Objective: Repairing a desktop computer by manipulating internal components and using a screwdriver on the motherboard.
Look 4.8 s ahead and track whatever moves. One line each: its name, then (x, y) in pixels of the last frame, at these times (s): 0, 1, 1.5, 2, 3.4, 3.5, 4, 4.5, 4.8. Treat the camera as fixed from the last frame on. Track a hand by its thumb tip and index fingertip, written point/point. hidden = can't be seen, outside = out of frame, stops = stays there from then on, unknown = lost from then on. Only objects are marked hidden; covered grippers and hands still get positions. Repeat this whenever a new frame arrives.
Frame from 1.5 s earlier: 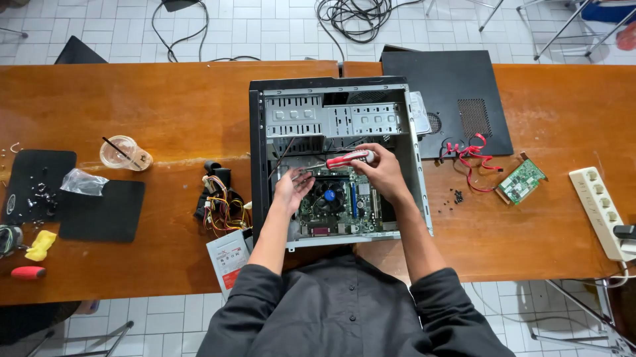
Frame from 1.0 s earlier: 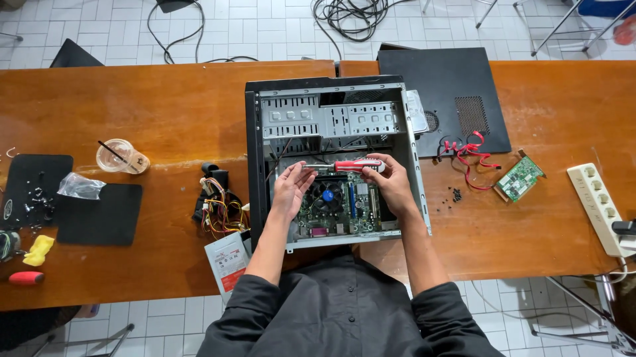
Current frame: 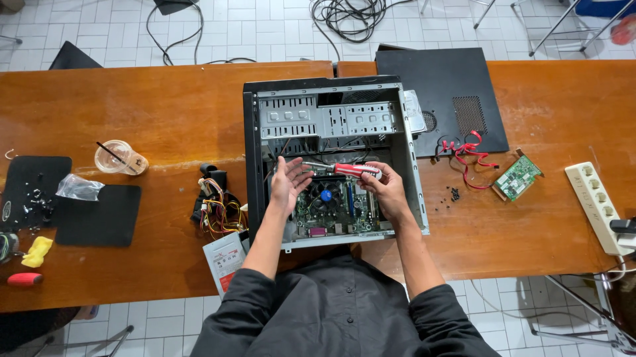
red and white screwdriver: (345, 169) (383, 181) (383, 180) (386, 182) (404, 179) (404, 179) (407, 178) stops
small screw: (302, 163) (339, 169) (337, 167) (338, 169) (360, 163) (359, 163) (362, 161) (370, 154) (368, 156)
left hand: (279, 156)/(300, 159) (309, 162)/(302, 174) (312, 163)/(303, 173) (317, 164)/(306, 176) (330, 218)/(334, 190) (330, 219)/(334, 191) (329, 216)/(331, 183) (335, 219)/(331, 184) (331, 217)/(327, 187)
right hand: (362, 173)/(367, 162) (406, 188)/(409, 176) (406, 188)/(409, 176) (407, 188)/(410, 178) (424, 187)/(429, 176) (425, 186)/(430, 177) stops

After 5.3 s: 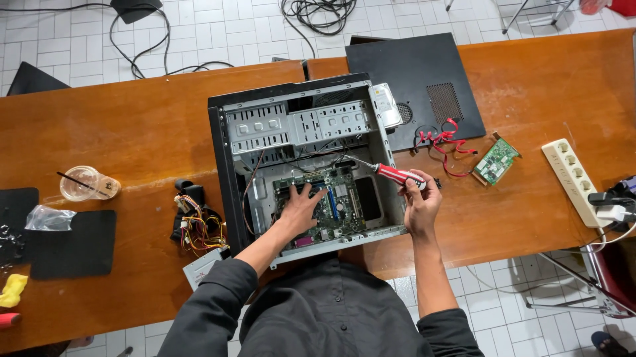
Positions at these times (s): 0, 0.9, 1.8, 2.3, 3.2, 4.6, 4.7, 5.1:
red and white screwdriver: (388, 172) (389, 174) (391, 172) (390, 171) (374, 176) (353, 169) stops
small screw: (345, 156) (347, 159) (348, 154) (347, 155) (336, 171) hidden hidden hidden
left hand: (313, 219)/(320, 191) (329, 196)/(309, 174) (326, 203)/(308, 174) stops
right hand: (408, 179)/(412, 171) (408, 182)/(413, 173) (410, 180)/(415, 171) (410, 180)/(415, 172) (386, 180)/(400, 170) (347, 173)/(355, 161) (347, 174)/(355, 161) (342, 173)/(351, 160)

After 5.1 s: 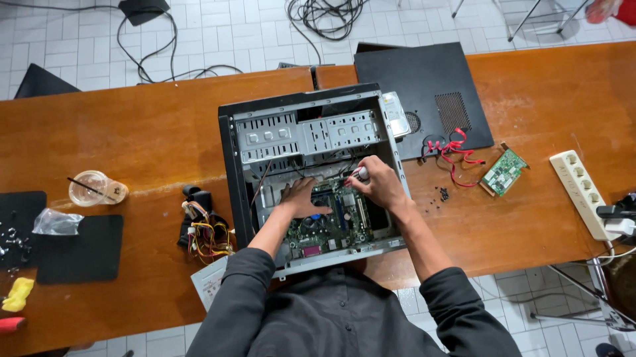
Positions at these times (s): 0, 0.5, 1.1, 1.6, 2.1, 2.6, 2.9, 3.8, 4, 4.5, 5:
red and white screwdriver: (357, 175) (341, 173) (335, 174) stops
right hand: (348, 181)/(357, 168) (339, 182)/(342, 167) (328, 170)/(342, 164) (329, 178)/(335, 168) (331, 172)/(329, 168) (333, 177)/(332, 170) (324, 174)/(339, 170) (330, 178)/(330, 162) (343, 167)/(338, 165) (336, 180)/(332, 166) (327, 170)/(344, 168)

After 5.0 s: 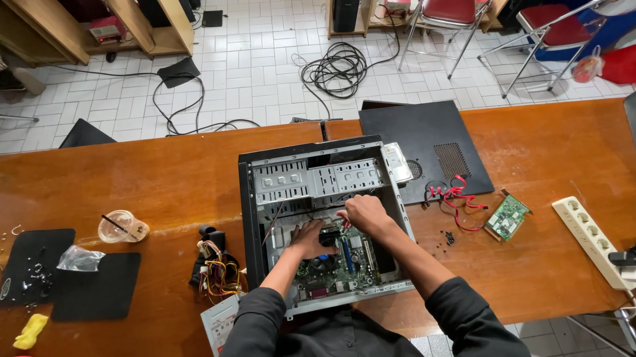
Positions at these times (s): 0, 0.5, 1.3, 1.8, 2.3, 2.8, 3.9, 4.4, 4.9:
left hand: (342, 251)/(324, 222) (341, 251)/(323, 222) (342, 251)/(324, 222) (343, 251)/(324, 222) (342, 251)/(324, 222) (341, 251)/(323, 222) (323, 265)/(302, 229) (311, 279)/(308, 225) (310, 286)/(316, 228)
right hand: (339, 216)/(355, 213) (348, 220)/(349, 212) (342, 226)/(348, 214) stops

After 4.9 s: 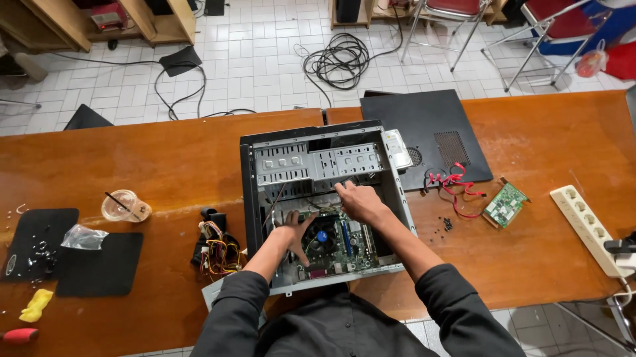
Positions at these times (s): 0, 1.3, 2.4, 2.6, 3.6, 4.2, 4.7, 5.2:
red and white screwdriver: (345, 200) (345, 199) (350, 211) (359, 210) (455, 263) (458, 270) stops
small screw: hidden hidden hidden hidden hidden (447, 225) (458, 211) (475, 211)
left hand: (309, 266)/(316, 211) (318, 215)/(301, 215) (318, 218)/(302, 217) (319, 217)/(302, 216) stops
right hand: (345, 209)/(343, 193) (344, 208)/(351, 191) (345, 212)/(350, 196) (348, 212)/(351, 196) (440, 274)/(436, 263) (446, 229)/(449, 225) (459, 209)/(459, 209) (475, 209)/(470, 210)

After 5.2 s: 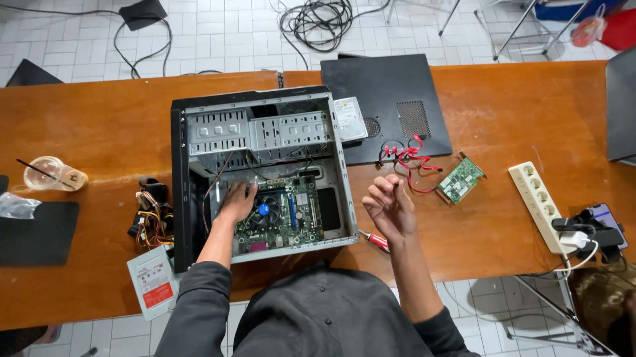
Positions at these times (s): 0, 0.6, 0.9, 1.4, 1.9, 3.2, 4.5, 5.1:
red and white screwdriver: (378, 241) (378, 241) (378, 241) (380, 242) (381, 242) (318, 234) (266, 217) (264, 207)
small screw: (399, 181) (353, 199) (317, 213) (316, 220) (277, 218) (273, 225) (223, 193) (222, 186)
left hand: (254, 181)/(246, 184) (281, 186)/(282, 181) (315, 212)/(321, 213) (314, 221)/(315, 220) (277, 218)/(276, 219) (272, 228)/(275, 225) (221, 199)/(224, 194) (219, 191)/(222, 187)
right hand: (400, 180)/(395, 181) (353, 198)/(361, 193) (314, 219)/(319, 207) (320, 235)/(317, 216) (379, 254)/(383, 238) (326, 245)/(322, 226) (273, 226)/(273, 220) (268, 214)/(270, 212)

